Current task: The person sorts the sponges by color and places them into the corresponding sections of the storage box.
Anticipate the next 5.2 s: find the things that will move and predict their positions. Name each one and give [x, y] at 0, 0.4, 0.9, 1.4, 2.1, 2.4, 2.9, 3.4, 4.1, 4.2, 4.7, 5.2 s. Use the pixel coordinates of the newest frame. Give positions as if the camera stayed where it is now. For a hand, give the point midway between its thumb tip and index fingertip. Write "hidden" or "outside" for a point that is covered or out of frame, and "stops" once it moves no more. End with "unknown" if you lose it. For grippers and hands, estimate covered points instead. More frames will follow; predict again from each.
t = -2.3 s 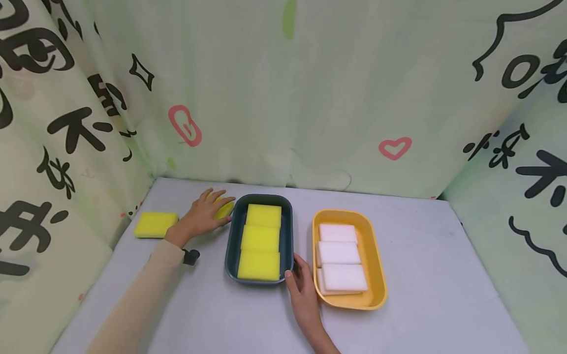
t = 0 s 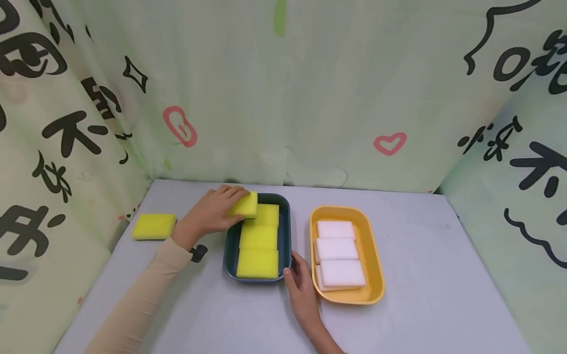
yellow sponge: [242, 205] [254, 209] [261, 214] stops
yellow sponge: [154, 226] [154, 226] [154, 226] [154, 226] [154, 226] [154, 226] [154, 226] [154, 226] [161, 225] [162, 224] [163, 226] [178, 225]
left hand: [255, 205] [268, 209] [274, 214] [275, 216] [257, 212] [239, 212] [203, 217] [180, 232] [177, 225] [177, 224] [178, 226] [193, 225]

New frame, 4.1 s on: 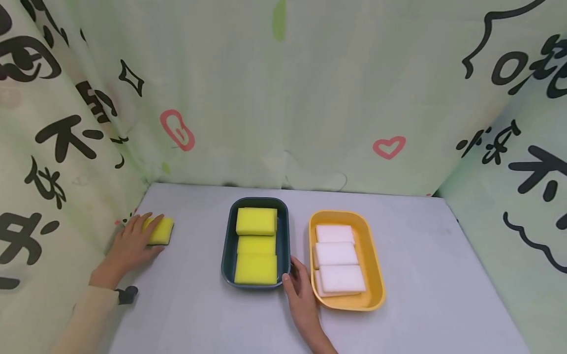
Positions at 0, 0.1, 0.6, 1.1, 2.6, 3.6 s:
yellow sponge: [157, 230] [158, 229] [158, 231] [174, 231] [237, 250] [256, 254]
left hand: [174, 230] [174, 229] [175, 231] [190, 230] [255, 245] [269, 251]

